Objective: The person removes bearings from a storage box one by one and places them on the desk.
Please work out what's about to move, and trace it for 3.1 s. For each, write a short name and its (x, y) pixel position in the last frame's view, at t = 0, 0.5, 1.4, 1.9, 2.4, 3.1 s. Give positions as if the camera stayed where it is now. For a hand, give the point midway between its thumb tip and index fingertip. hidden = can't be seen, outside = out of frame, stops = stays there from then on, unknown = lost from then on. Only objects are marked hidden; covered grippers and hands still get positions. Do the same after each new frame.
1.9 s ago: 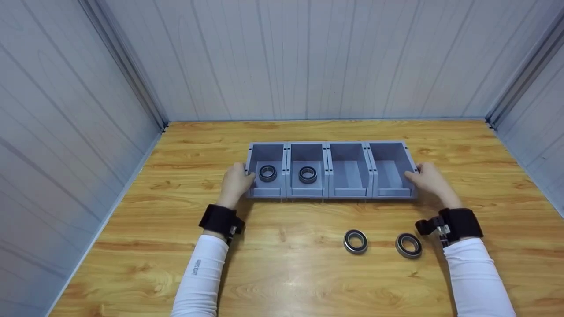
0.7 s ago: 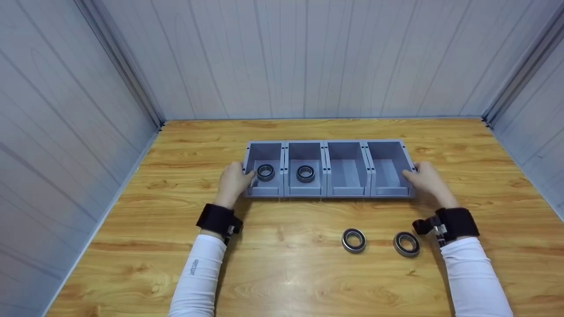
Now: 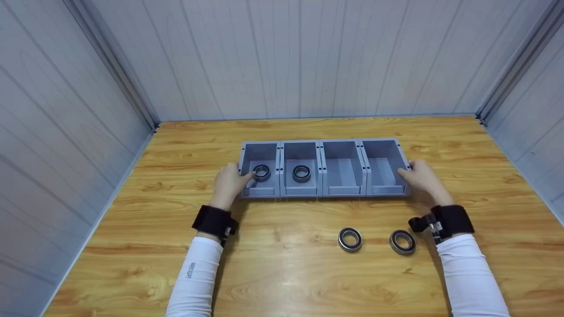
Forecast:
left hand: (246, 174) (245, 175) (244, 174) (250, 169) (264, 162) (278, 161)

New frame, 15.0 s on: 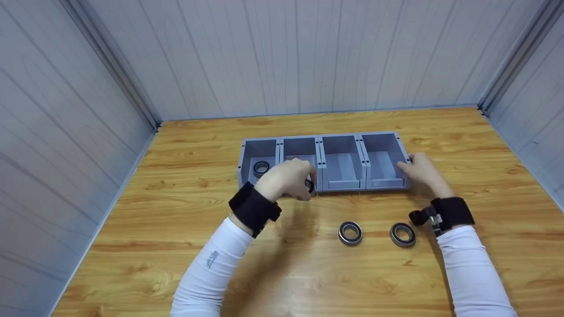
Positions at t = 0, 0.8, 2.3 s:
black and silver ball bearing: (308, 185) (308, 198) (309, 218)
left hand: (305, 190) (306, 202) (308, 223)

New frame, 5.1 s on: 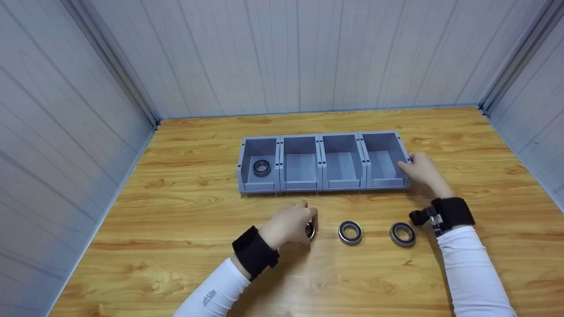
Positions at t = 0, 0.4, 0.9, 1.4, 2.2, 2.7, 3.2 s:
left hand: (306, 234) (306, 234) (305, 236) (306, 233) (300, 218) (293, 206) (283, 191)

